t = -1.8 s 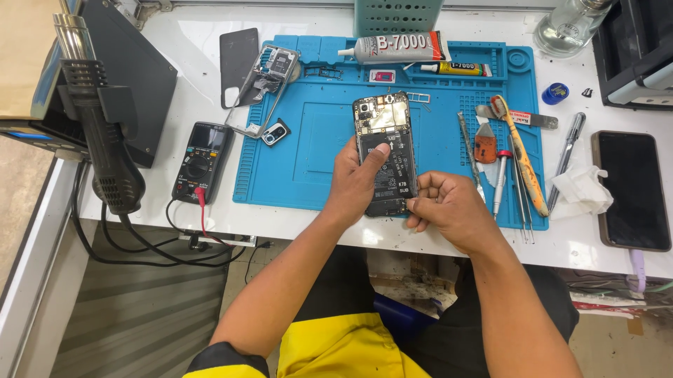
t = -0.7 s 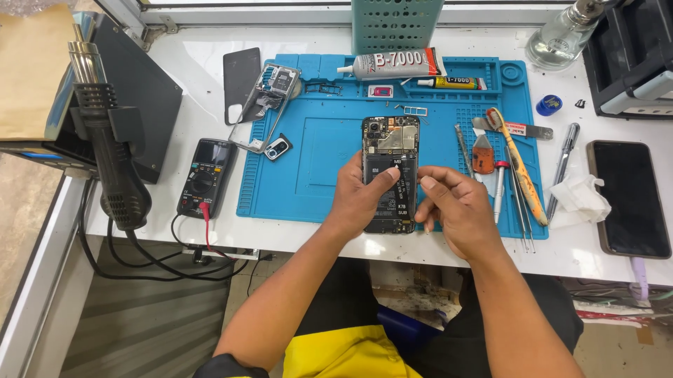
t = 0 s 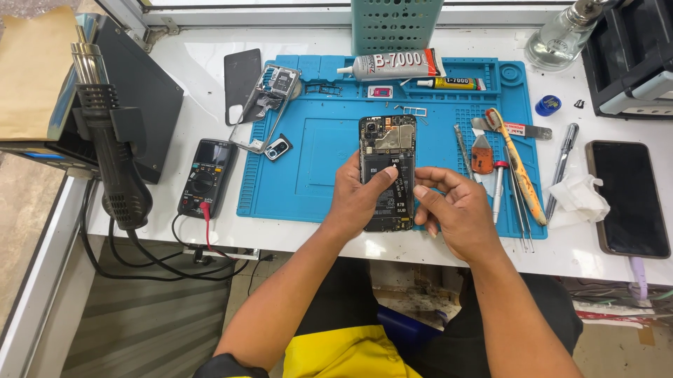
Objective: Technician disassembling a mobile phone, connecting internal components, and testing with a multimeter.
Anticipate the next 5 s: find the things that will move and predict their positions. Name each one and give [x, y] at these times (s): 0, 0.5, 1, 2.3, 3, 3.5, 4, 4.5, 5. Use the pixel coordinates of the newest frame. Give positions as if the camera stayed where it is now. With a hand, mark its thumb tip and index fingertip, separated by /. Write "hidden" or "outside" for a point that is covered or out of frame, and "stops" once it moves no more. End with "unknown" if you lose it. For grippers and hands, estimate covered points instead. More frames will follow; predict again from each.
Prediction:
opened black smartphone: [387, 173] [388, 173] [381, 168] [375, 162] [381, 164] [384, 165] [383, 159] [398, 155] [382, 166]
left hand: [397, 168]/[395, 159] [398, 168]/[396, 161] [388, 159]/[386, 155] [380, 151]/[377, 148] [389, 156]/[386, 152] [393, 158]/[393, 154] [393, 153]/[390, 151] [424, 167]/[429, 139] [404, 197]/[410, 150]
right hand: [419, 190]/[416, 173] [419, 191]/[416, 176] [423, 189]/[417, 177] [421, 191]/[414, 179] [388, 205]/[415, 150] [378, 207]/[408, 145] [366, 218]/[409, 153] [397, 212]/[434, 151] [542, 280]/[557, 278]

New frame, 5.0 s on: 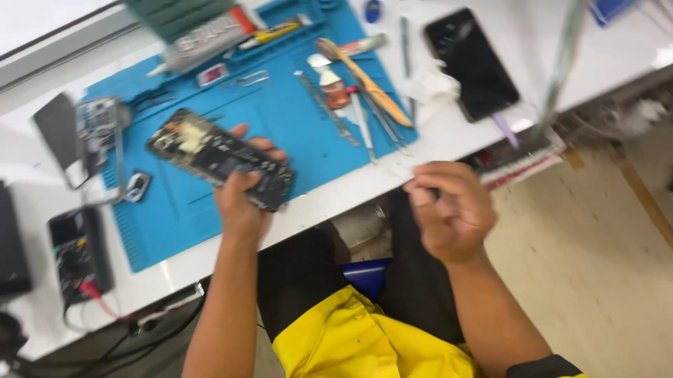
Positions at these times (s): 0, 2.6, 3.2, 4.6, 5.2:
grey charging cable: hidden hidden [352, 236] [291, 208] [285, 211]
left hand: [259, 178]/[244, 128] [242, 179]/[236, 142] [246, 178]/[237, 141] [250, 183]/[241, 139] [246, 188]/[239, 139]

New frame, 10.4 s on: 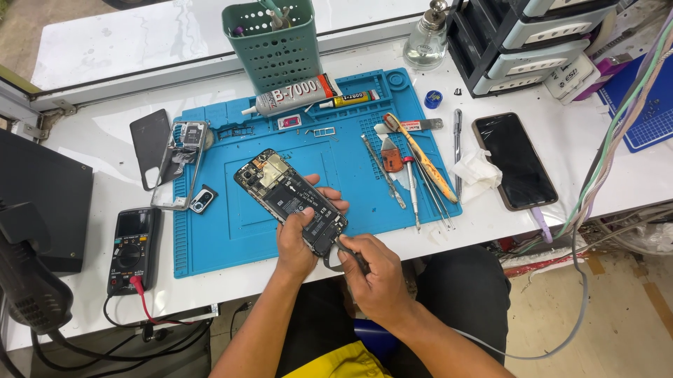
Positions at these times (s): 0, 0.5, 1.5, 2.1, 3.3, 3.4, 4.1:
opened black smartphone: [291, 201] [290, 203] [291, 202] [290, 205] [294, 208] [294, 208] [309, 213]
grey charging cable: [345, 249] [344, 249] [344, 247] [344, 249] [351, 253] [351, 253] [396, 229]
left hand: [311, 210]/[318, 180] [308, 210]/[316, 180] [312, 216]/[315, 179] [312, 219]/[317, 180] [300, 206]/[320, 183] [299, 207]/[319, 183] [308, 213]/[341, 192]
right hand: [342, 254]/[339, 240] [341, 254]/[338, 239] [342, 253]/[341, 240] [337, 252]/[341, 241] [342, 256]/[344, 250] [343, 257]/[344, 250] [376, 223]/[375, 224]

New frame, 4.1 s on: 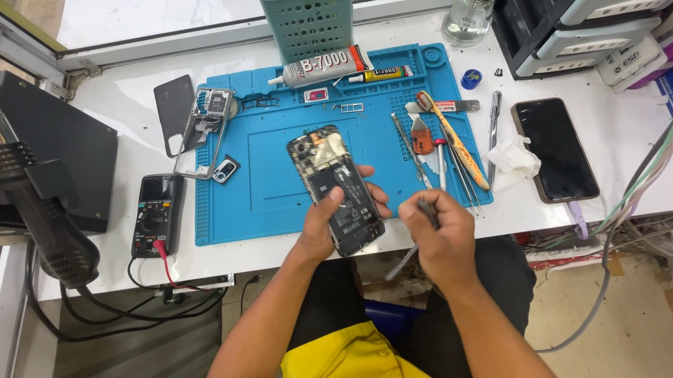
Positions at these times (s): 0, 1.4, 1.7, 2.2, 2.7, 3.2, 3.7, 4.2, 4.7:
opened black smartphone: [336, 190] [370, 217] [372, 218] [364, 211] [314, 182] [316, 182] stops
grey charging cable: [427, 212] [423, 192] [422, 193] [423, 190] [369, 248] [364, 234] [366, 238] stops
left hand: [336, 189]/[371, 170] [383, 248]/[412, 224] [384, 251]/[415, 231] [372, 234]/[403, 204] [318, 181]/[339, 152] [325, 188]/[343, 153] [337, 195]/[354, 160] stops
right hand: [406, 205]/[405, 206] [383, 204]/[387, 200] [380, 204]/[381, 201] [403, 203]/[412, 181] [371, 257]/[372, 249] [370, 239]/[367, 242] [372, 239]/[369, 238] [370, 237]/[367, 239] [364, 245]/[368, 228]

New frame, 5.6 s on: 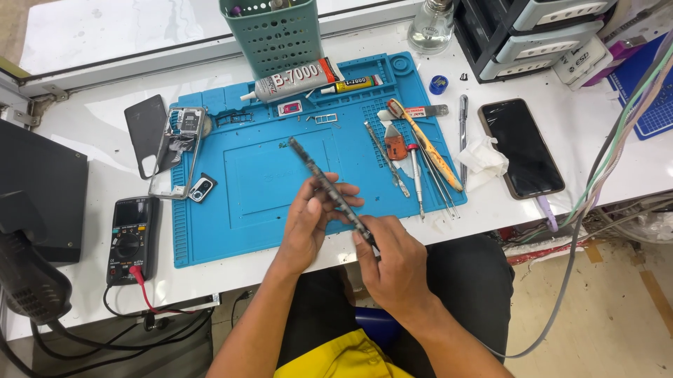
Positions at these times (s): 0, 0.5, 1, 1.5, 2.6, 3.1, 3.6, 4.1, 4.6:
opened black smartphone: [329, 191] [342, 183] [335, 187] [337, 187] [316, 185] [315, 185] stops
grey charging cable: [375, 250] [380, 262] [375, 264] [374, 263] [362, 243] [361, 242] [358, 241] [360, 241] [362, 245]
left hand: [315, 203]/[338, 178] [328, 198]/[332, 188] [325, 197]/[332, 180] [326, 200]/[331, 182] [314, 188]/[320, 193] [312, 187]/[318, 190] [311, 188]/[313, 202] [318, 189]/[315, 188] [315, 187]/[313, 195]
right hand: [357, 235]/[359, 221] [364, 232]/[355, 212] [360, 232]/[354, 234] [361, 235]/[351, 217] [350, 245]/[356, 239] [348, 245]/[355, 239] [348, 243]/[354, 238] [349, 243]/[355, 238] [352, 240]/[357, 242]

